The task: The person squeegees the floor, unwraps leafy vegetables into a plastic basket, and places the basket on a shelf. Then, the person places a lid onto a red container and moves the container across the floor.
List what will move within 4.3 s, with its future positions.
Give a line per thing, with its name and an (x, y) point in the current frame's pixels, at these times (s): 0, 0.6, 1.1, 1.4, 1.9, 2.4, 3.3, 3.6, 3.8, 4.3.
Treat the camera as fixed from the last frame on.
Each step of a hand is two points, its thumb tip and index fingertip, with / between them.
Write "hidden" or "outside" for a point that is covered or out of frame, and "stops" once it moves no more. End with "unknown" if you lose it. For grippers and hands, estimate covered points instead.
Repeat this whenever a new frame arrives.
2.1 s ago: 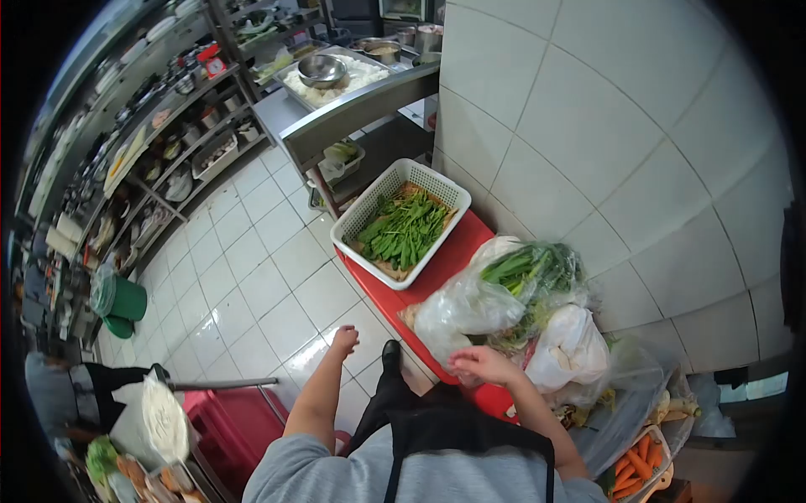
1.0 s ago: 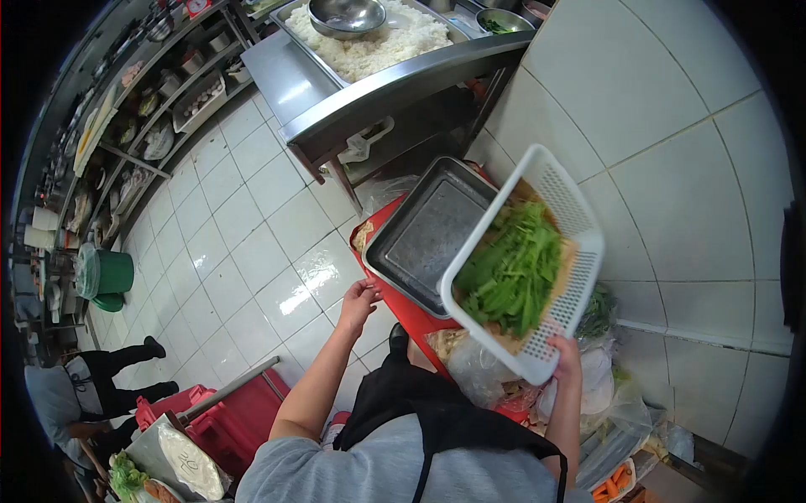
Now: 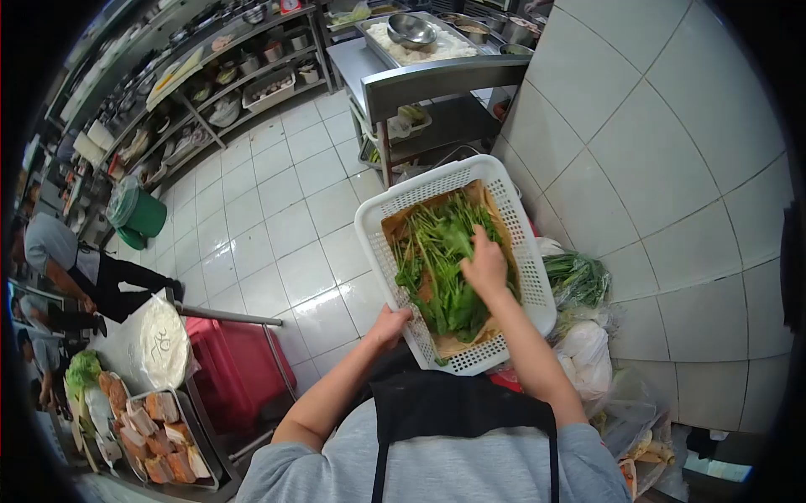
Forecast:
white plastic basket: (455, 264) (390, 264) (259, 224) (210, 220) (220, 147) (193, 111) (175, 81) (159, 93) (145, 99) (111, 131)
wilted greens with damp brown paper: (447, 270) (407, 266) (298, 227) (267, 220) (263, 164) (205, 126) (184, 102) (168, 113) (160, 117) (121, 143)
left hand: (412, 314)/(413, 304) (379, 313)/(379, 310) (286, 270)/(272, 252) (249, 259)/(237, 250) (243, 195)/(232, 188) (214, 158)/(216, 158) (192, 117)/(192, 119) (176, 123)/(177, 125) (163, 122)/(165, 124) (133, 152)/(131, 158)
right hand: (465, 256)/(477, 230) (450, 214)/(452, 208) (313, 176)/(308, 172) (278, 176)/(266, 159) (267, 122)/(267, 119) (218, 105)/(217, 105) (194, 113)/(197, 107) (177, 123)/(180, 119) (167, 126)/(169, 124) (129, 149)/(127, 155)

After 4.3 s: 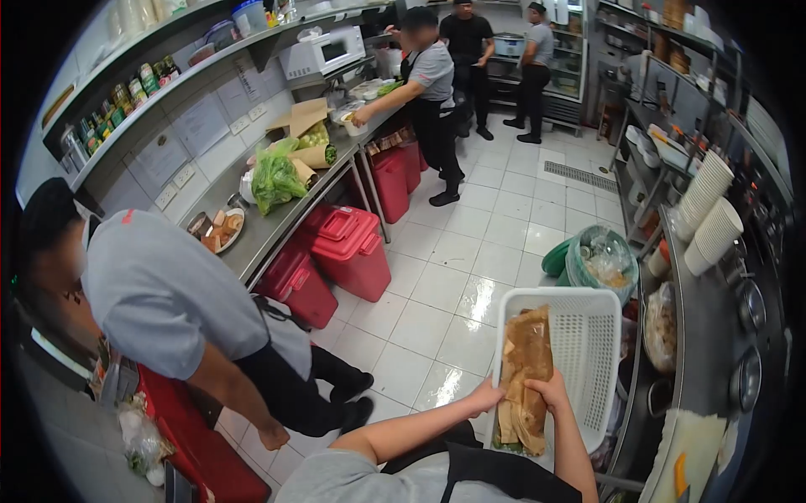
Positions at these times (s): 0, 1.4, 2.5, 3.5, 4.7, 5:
white plastic basket: (558, 371) (510, 256) (468, 249) (461, 421) outside outside
wilted greens with damp brown paper: (525, 380) (603, 256) stops
left hand: (505, 391)/(510, 377) (514, 280)/(500, 280) (460, 269)/(442, 249) (471, 466)/(445, 476) outside outside
right hand: (528, 383)/(534, 365) (596, 262)/(607, 253) (516, 226)/(504, 221) (437, 367)/(423, 388) (261, 462)/(254, 465) (277, 462)/(273, 463)

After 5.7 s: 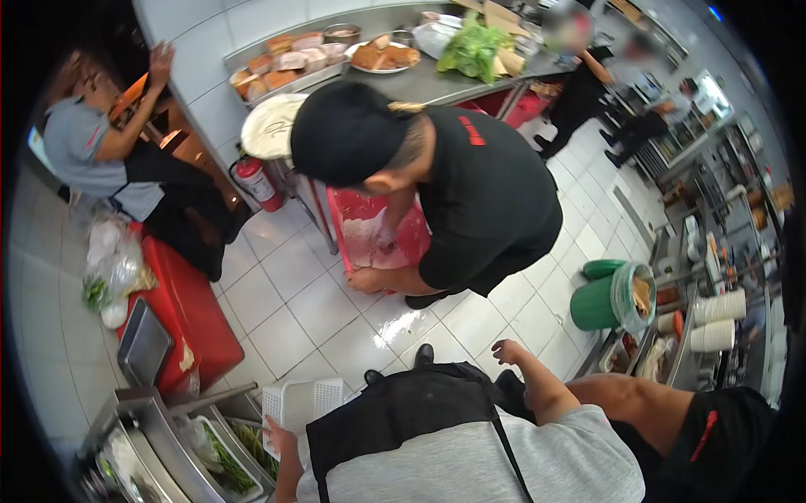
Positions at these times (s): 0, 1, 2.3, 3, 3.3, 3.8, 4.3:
white plastic basket: (302, 411) (365, 417) hidden (555, 235) (554, 165) (558, 80) (532, 67)
left hand: (287, 435)/(265, 416) (363, 413)/(348, 395) unknown
right hand: (495, 356)/(493, 351) (583, 228)/(580, 225) (652, 218)/(651, 216) (610, 142)/(607, 141) (605, 133)/(601, 131) (593, 77)/(585, 72) (571, 65)/(565, 64)

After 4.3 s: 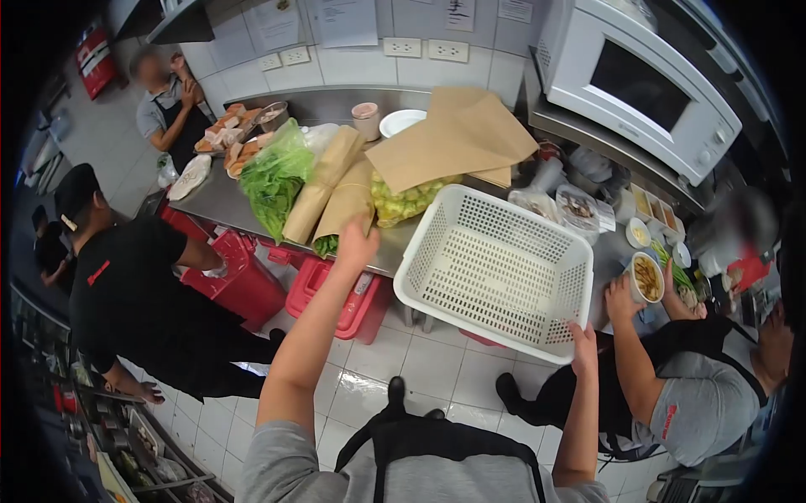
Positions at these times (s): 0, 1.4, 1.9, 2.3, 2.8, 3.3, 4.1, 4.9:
white plastic basket: (496, 272) (504, 264) (504, 264) (504, 264) (504, 264) (504, 264) (504, 264) (513, 292)
fresh leafy greens: (327, 245) (348, 263) (446, 321) (562, 382) (540, 371) (577, 391) hidden hidden
wide brown paper wrapper: (346, 205) (350, 217) (429, 271) (492, 255) (534, 243) (523, 267) (504, 257) (511, 290)
yellow rubber band: hidden (333, 184) (411, 255) (496, 253) (570, 240) (490, 146) hidden hidden
left hand: (378, 232)/(367, 213) (316, 236)/(309, 204) (315, 208)/(332, 189) (385, 165)/(389, 160) (552, 242)/(550, 236) (492, 141)/(490, 144) (414, 247)/(411, 252) (429, 250)/(419, 252)
right hand: (573, 324)/(573, 313) (343, 206)/(344, 214) (491, 260)/(474, 258) (568, 294)/(529, 267) (579, 308)/(562, 267) (593, 326)/(562, 287) (534, 299)/(532, 260) (523, 284)/(536, 255)

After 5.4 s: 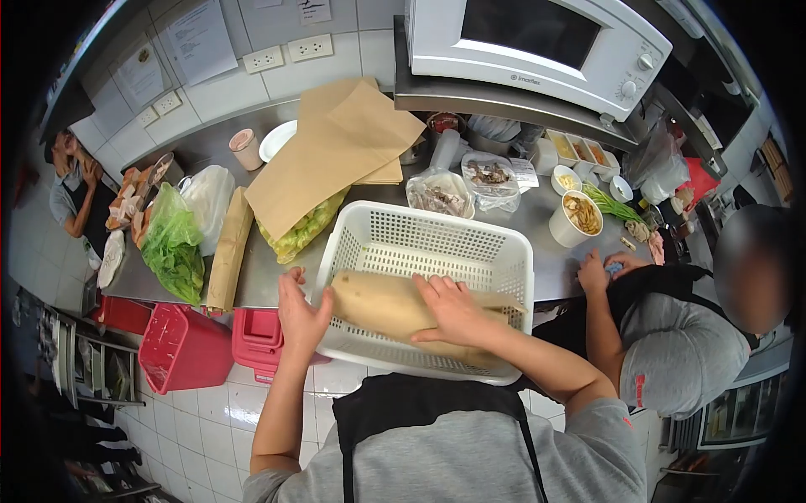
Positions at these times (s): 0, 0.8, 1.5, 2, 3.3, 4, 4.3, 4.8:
white plastic basket: (424, 292) (419, 277) (419, 277) (419, 277) (419, 277) (404, 277) (411, 277) (413, 283)
wide brown paper wrapper: (416, 312) (427, 265) (432, 264) (427, 250) (410, 234) (393, 259) (414, 248) (407, 195)
yellow rubber band: hidden (392, 246) hidden hidden hidden hidden hidden (256, 267)
left hand: (327, 289)/(306, 273) (395, 305)/(406, 259) (415, 316)/(419, 260) (400, 315)/(407, 269) (333, 210)/(330, 200) (253, 256)/(248, 259) (285, 256)/(268, 246) (342, 209)/(338, 208)
right hand: (418, 338)/(419, 282) (443, 209)/(448, 213) (441, 181)/(445, 182) (431, 158)/(437, 160) (509, 218)/(507, 193) (489, 261)/(473, 238) (478, 233)/(473, 218) (480, 206)/(483, 191)

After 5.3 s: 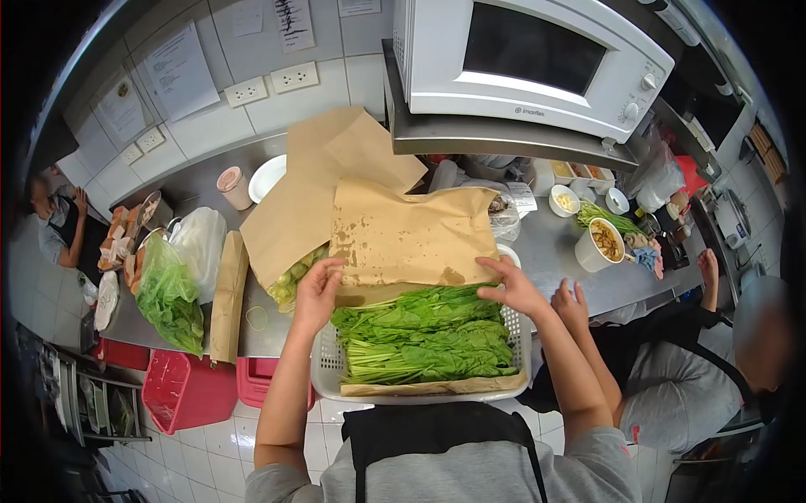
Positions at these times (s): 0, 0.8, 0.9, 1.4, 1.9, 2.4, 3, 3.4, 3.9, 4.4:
fresh leafy greens: (423, 336) (423, 336) (423, 336) (423, 336) (423, 336) (427, 331) (422, 326) (418, 311) stops
wide brown paper wrapper: (412, 241) (413, 310) (413, 308) (411, 276) (422, 263) (415, 263) (415, 263) (415, 263) (407, 367) (417, 367)
left hand: (345, 280)/(338, 265) (352, 340)/(356, 336) (351, 338)/(353, 334) (345, 265)/(341, 255) (388, 274)/(407, 257) (404, 336)/(406, 296) (401, 313)/(411, 286) (390, 363)/(395, 340) (359, 374)/(357, 355) (346, 367)/(354, 365)
right hand: (483, 289)/(482, 266) (463, 285)/(454, 281) (445, 285)/(441, 282) (446, 283)/(452, 289) (473, 238)/(474, 238) (447, 382)/(438, 330) (440, 360)/(427, 326) (468, 388)/(456, 353) (477, 364)/(473, 352) (500, 359)/(499, 349)

